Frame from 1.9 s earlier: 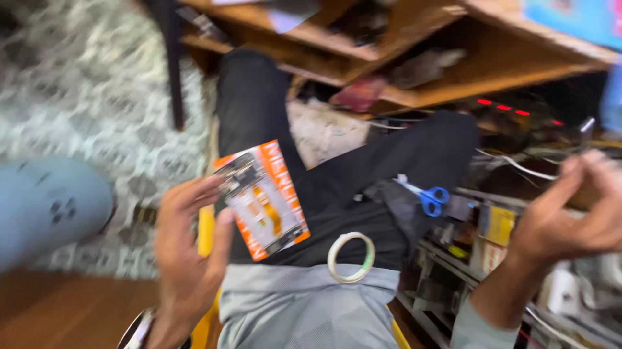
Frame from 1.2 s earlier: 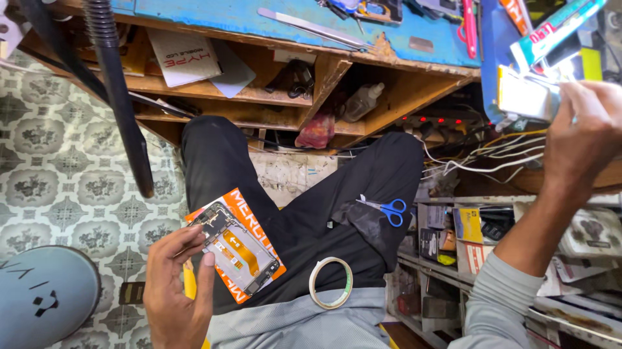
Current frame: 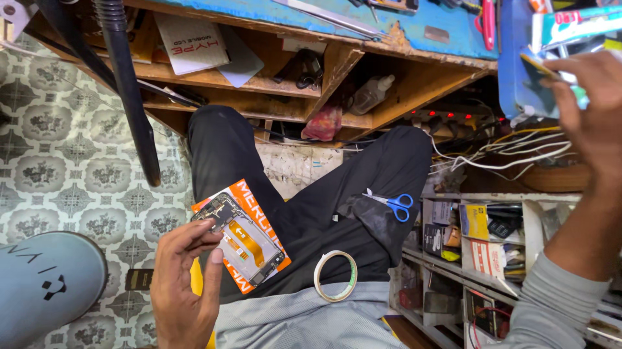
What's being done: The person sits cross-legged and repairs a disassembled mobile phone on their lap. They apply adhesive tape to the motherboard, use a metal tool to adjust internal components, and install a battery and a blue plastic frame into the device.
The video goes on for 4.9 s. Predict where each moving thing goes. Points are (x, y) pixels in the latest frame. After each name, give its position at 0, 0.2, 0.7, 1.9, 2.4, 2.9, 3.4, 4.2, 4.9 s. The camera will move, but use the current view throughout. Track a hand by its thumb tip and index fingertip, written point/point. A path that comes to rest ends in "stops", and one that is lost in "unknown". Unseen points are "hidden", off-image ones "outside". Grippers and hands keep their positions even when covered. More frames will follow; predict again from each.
opened phone with exposed motherboard: (238, 238) (237, 238) (234, 234) (234, 234) (234, 234) (234, 234) (204, 242) (186, 249) (183, 250)
orange and white flat box: (250, 231) (250, 230) (232, 205) stops
silver battery with yellow edges: (552, 74) (584, 56) (590, 91) (327, 214) (300, 199) (305, 206) (258, 232) (244, 236) (242, 236)
left hand: (218, 253)/(203, 227) (218, 253)/(203, 226) (243, 253)/(232, 223) (323, 227)/(329, 211) (301, 213)/(290, 199) (251, 220)/(245, 208) (205, 246)/(198, 234) stops
right hand: (563, 83)/(559, 74) (595, 66)/(594, 64) (585, 103)/(596, 85) (548, 88)/(558, 70) (358, 183)/(344, 173) (316, 207)/(316, 196) (270, 232)/(267, 211) (252, 234)/(248, 214) (249, 234)/(246, 215)

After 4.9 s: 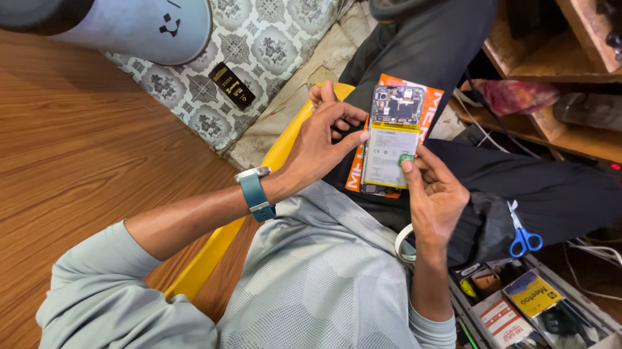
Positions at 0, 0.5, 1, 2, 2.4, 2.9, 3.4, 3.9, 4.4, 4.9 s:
opened phone with exposed motherboard: (393, 140) (390, 141) (388, 142) (387, 139) (383, 140) (382, 140) (380, 141) (381, 140) (380, 139) (402, 149)
orange and white flat box: (412, 121) (412, 121) (412, 121) (412, 121) (412, 121) (412, 121) (412, 121) (412, 121) (412, 121) (422, 140)
silver battery with yellow edges: (392, 155) (387, 156) (387, 156) (384, 157) (382, 154) (380, 159) (379, 159) (380, 157) (377, 152) (394, 164)
left hand: (365, 135)/(362, 119) (363, 136)/(360, 124) (360, 137)/(357, 126) (375, 153)/(369, 83) (374, 152)/(362, 93) (377, 166)/(392, 122) (373, 165)/(389, 122) (372, 164)/(388, 123) (369, 155)/(359, 89) (394, 152)/(395, 126)
right hand: (406, 162)/(416, 142) (402, 164)/(416, 149) (404, 165)/(415, 151) (406, 166)/(411, 153) (403, 159)/(410, 145) (405, 159)/(408, 146) (400, 127)/(422, 106) (402, 133)/(422, 108) (389, 163)/(425, 133) (405, 169)/(414, 148)

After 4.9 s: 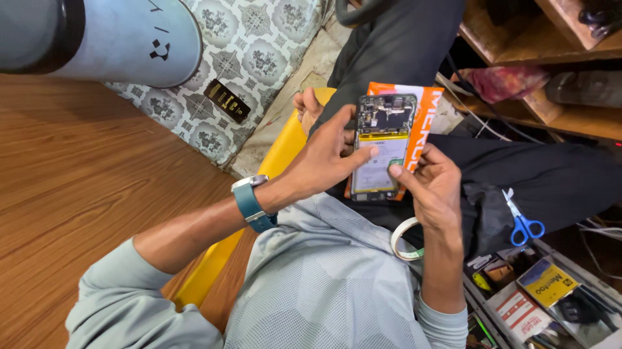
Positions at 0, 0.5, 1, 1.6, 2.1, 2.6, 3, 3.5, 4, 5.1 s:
opened phone with exposed motherboard: (382, 148) (383, 157) (385, 160) (386, 158) (382, 159) (377, 169) (377, 167) (377, 168) (377, 171) (374, 173)
orange and white flat box: (406, 136) (415, 143) (414, 141) (414, 144) (409, 143) (406, 155) (405, 151) (397, 151) (391, 155) (382, 156)
silver battery with yellow edges: (380, 163) (380, 174) (381, 176) (385, 174) (380, 175) (372, 182) (374, 180) (374, 181) stops
left hand: (376, 151)/(375, 125) (385, 160)/(385, 145) (387, 160)/(386, 146) (380, 144)/(383, 148) (375, 147)/(379, 146) (375, 153)/(368, 156) (368, 123)/(378, 140) (368, 124)/(381, 133) (375, 137)/(380, 131) (374, 124)/(377, 133)
right hand: (392, 167)/(400, 144) (419, 143)/(412, 128) (403, 138)/(403, 126) (410, 140)/(404, 128) (400, 139)/(397, 129) (410, 133)/(415, 112) (402, 127)/(427, 105) (399, 127)/(426, 103) (399, 124)/(404, 109) (406, 136)/(392, 125)

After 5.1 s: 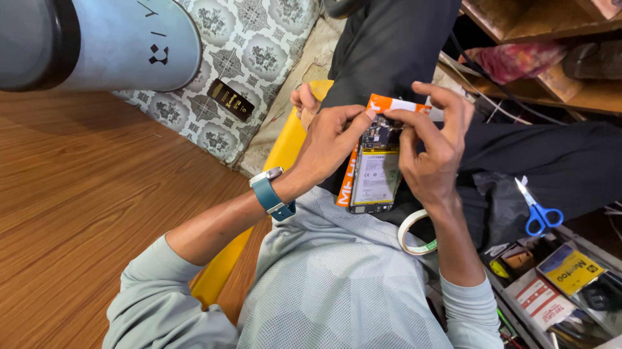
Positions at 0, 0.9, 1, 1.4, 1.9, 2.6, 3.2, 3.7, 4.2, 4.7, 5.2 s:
opened phone with exposed motherboard: (376, 165) (379, 165) (380, 164) (381, 164) (383, 164) (382, 165) (383, 158) (376, 134) (375, 135) (377, 126) (367, 109)
orange and white flat box: (374, 150) (381, 152) (381, 150) (382, 151) (384, 150) (385, 151) (385, 144) (377, 123) (376, 123) (375, 113) (359, 97)
silver battery with yellow edges: (375, 177) (377, 179) (377, 177) (378, 177) (380, 177) (380, 178) (380, 170) (376, 150) (376, 151) (381, 142) (373, 123)
left hand: (373, 113)/(378, 123) (374, 110)/(383, 123) (375, 109)/(384, 122) (366, 111)/(375, 124) (366, 118)/(383, 123) (374, 132)/(383, 126) (369, 121)/(380, 109) (368, 122)/(364, 93) (368, 116)/(364, 92) (364, 102)/(362, 70) (351, 93)/(339, 57)
right hand: (409, 124)/(393, 113) (391, 122)/(433, 78) (394, 122)/(433, 80) (394, 117)/(430, 83) (397, 116)/(426, 86) (409, 130)/(432, 94) (422, 125)/(427, 98) (400, 116)/(399, 112) (390, 107)/(391, 106) (384, 118)/(404, 96) (373, 122)/(391, 111)

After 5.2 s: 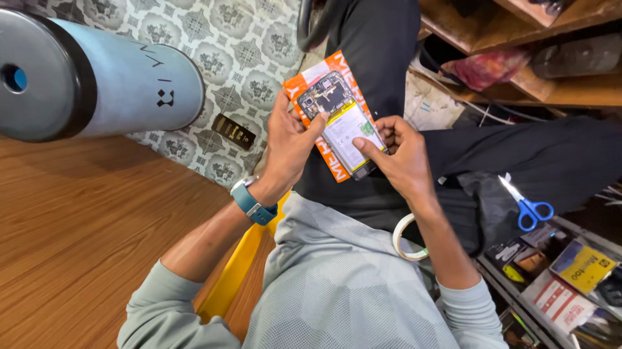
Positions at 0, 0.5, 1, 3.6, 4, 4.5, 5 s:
opened phone with exposed motherboard: (343, 125) (344, 124) (354, 115) (353, 148) stops
orange and white flat box: (334, 115) (336, 113) (344, 101) (343, 126) stops
silver battery with yellow edges: (351, 137) (352, 136) (362, 128) (355, 159) stops
blue plastic phone frame: hidden hidden hidden outside (398, 107) (363, 142) (323, 153)
left hand: (326, 112)/(312, 83) (329, 117)/(314, 83) (335, 114)/(317, 67) (338, 87)/(339, 77) (327, 128)/(342, 110) (333, 151)/(334, 128) (344, 155)/(346, 133)
right hand: (350, 135)/(366, 124) (368, 119)/(366, 129) (382, 142)/(381, 138) outside (399, 189)/(406, 178) (370, 185)/(380, 165) (388, 156)/(395, 138)

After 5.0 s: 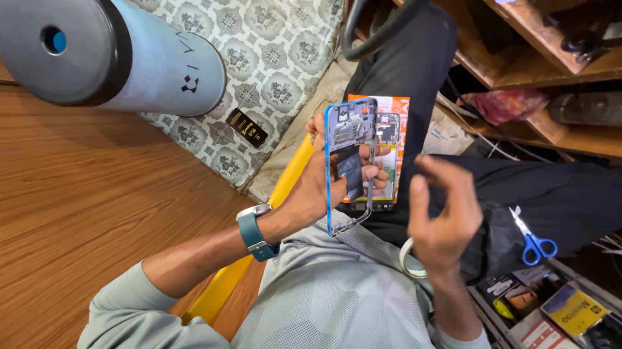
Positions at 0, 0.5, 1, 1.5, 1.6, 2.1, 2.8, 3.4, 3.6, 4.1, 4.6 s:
opened phone with exposed motherboard: (381, 162) (374, 162) (378, 175) stops
orange and white flat box: (387, 141) (375, 147) (390, 162) (392, 161) (393, 160) (397, 141) stops
silver battery with yellow edges: (382, 174) (374, 173) (372, 187) (372, 187) (374, 186) (373, 185) (370, 190) stops
blue plastic phone frame: (351, 165) (334, 167) (341, 169) (337, 166) (342, 171) (351, 172) (354, 169) (347, 162) (348, 166) (357, 169) (358, 169)
left hand: (372, 170)/(376, 150) (349, 168)/(346, 142) (347, 173)/(339, 146) (340, 176)/(356, 163) (339, 183)/(360, 169) (345, 181)/(362, 168) (346, 179)/(368, 168) (347, 176)/(370, 162) (357, 172)/(359, 162) (364, 178)/(365, 170) (365, 177)/(369, 168)
right hand: (414, 177)/(424, 162) (388, 150)/(417, 119) (389, 176)/(414, 157) (402, 167)/(432, 144) (405, 164)/(441, 140) (398, 160)/(416, 140) (390, 173)/(382, 157) (396, 176)/(383, 157) stops

